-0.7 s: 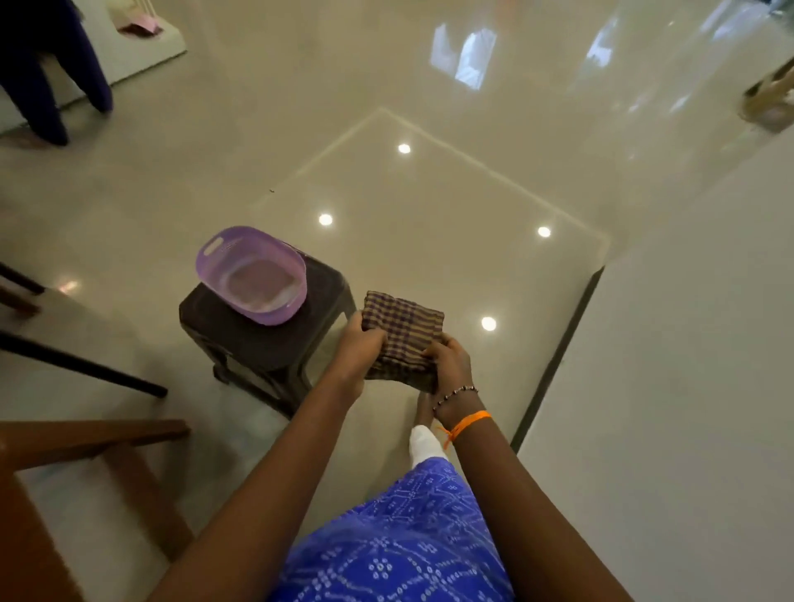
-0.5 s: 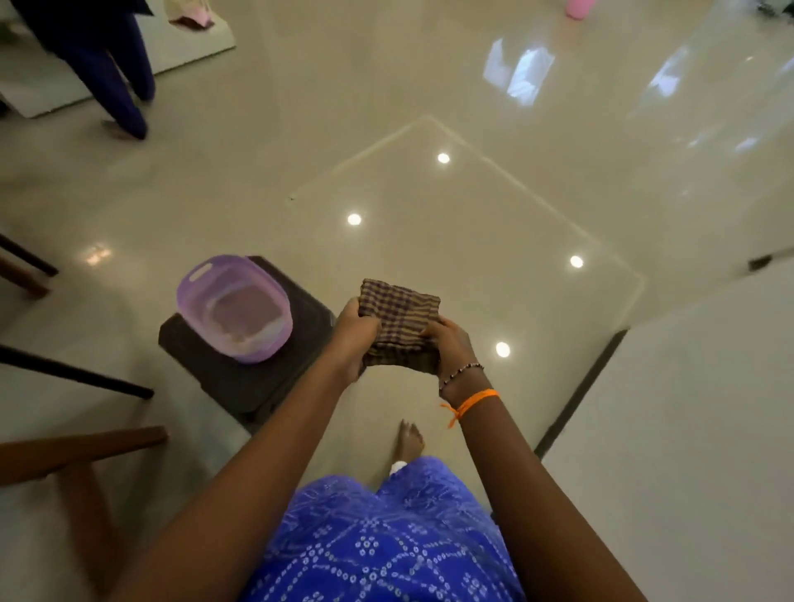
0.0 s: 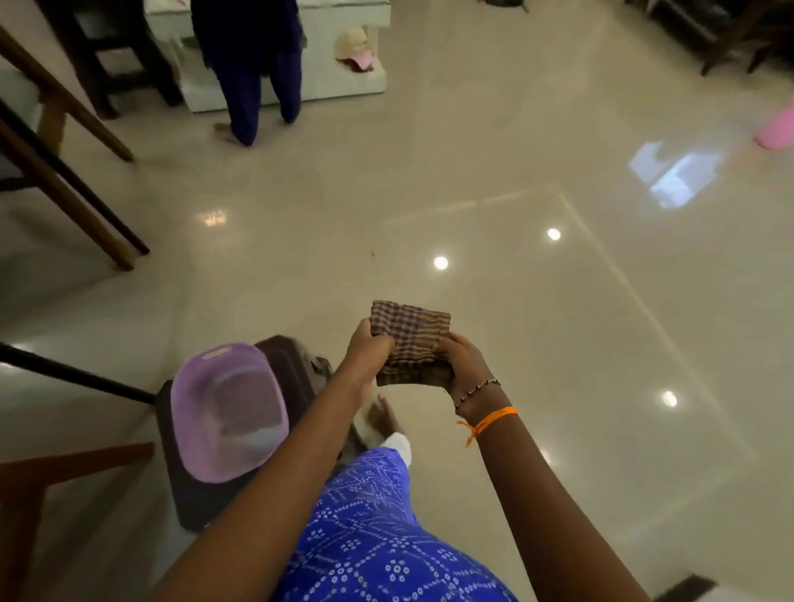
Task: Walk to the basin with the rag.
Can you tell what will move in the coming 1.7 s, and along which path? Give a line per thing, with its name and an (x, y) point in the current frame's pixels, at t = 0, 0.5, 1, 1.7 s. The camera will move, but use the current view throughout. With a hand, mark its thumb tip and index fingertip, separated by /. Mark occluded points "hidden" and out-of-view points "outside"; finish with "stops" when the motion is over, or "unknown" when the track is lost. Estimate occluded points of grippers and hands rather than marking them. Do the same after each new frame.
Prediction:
folded brown checkered rag: (411, 343) (330, 204) (227, 150) (113, 267)
left hand: (390, 344)/(394, 324) (311, 204)/(309, 193) (223, 158)/(202, 141) (116, 279)/(118, 295)
right hand: (433, 347)/(423, 335) (350, 205)/(342, 205) (247, 154)/(231, 148) (113, 247)/(94, 260)

